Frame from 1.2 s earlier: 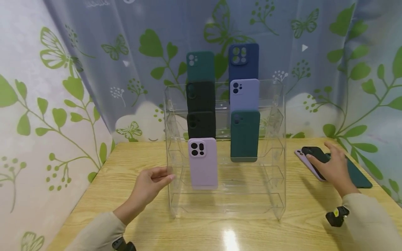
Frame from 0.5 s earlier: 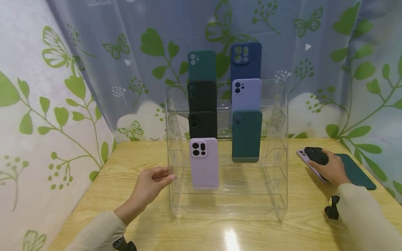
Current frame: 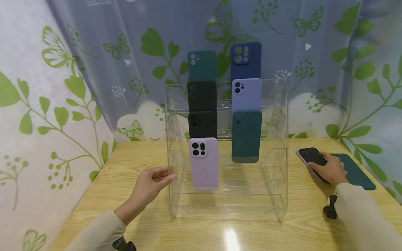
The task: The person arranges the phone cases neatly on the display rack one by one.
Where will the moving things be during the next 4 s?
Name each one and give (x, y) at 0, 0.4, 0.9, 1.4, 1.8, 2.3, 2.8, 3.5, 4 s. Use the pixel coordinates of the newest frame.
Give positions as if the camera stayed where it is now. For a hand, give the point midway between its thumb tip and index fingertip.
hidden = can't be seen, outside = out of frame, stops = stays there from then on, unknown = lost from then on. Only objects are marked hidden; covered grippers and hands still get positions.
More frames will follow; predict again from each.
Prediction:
black phone case: (317, 162) (316, 162) (317, 159) (317, 155) (316, 153) (313, 152) (289, 150) (252, 154) (244, 162)
right hand: (309, 154) (308, 156) (308, 149) (310, 143) (310, 141) (309, 140) (286, 138) (251, 146) (243, 152)

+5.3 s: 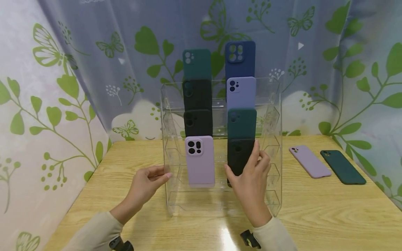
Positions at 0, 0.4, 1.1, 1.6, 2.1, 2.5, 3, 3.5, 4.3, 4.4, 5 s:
lilac phone case: (310, 162) (310, 162) (310, 162) (310, 162) (310, 162) (310, 162) (309, 161) (308, 160) (307, 159) (306, 156) (309, 147)
right hand: (239, 152) (239, 153) (249, 148) (283, 138) (305, 139) (302, 146) (299, 152) (295, 155) (297, 149) (298, 146) (301, 136)

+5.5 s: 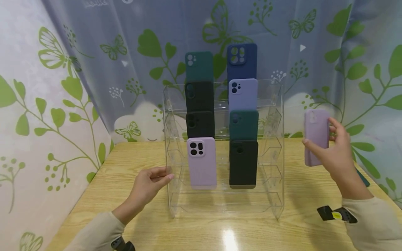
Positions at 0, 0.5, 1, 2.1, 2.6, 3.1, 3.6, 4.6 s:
lilac phone case: (317, 137) (305, 135) (266, 146) (217, 178) (206, 188) (198, 192) (201, 191) (203, 191)
right hand: (312, 127) (303, 126) (264, 136) (217, 169) (207, 179) stops

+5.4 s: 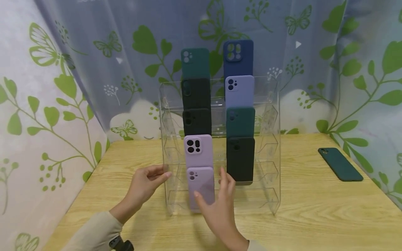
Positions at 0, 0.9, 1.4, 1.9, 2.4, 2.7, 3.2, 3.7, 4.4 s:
dark green phone case: (340, 164) (340, 164) (340, 164) (340, 164) (338, 163) (337, 162) (331, 166) (323, 173) (322, 172)
right hand: (208, 176) (258, 164) (307, 156) (330, 153) (332, 157) (333, 159) (329, 164) (321, 167) (310, 163)

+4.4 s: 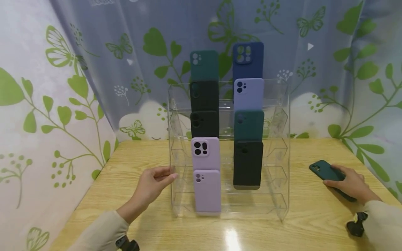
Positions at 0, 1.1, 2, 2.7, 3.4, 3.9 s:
dark green phone case: (334, 179) (328, 158) (282, 175) (252, 189) (250, 194) (247, 192)
right hand: (321, 169) (323, 145) (281, 161) (252, 180) (249, 184) (246, 181)

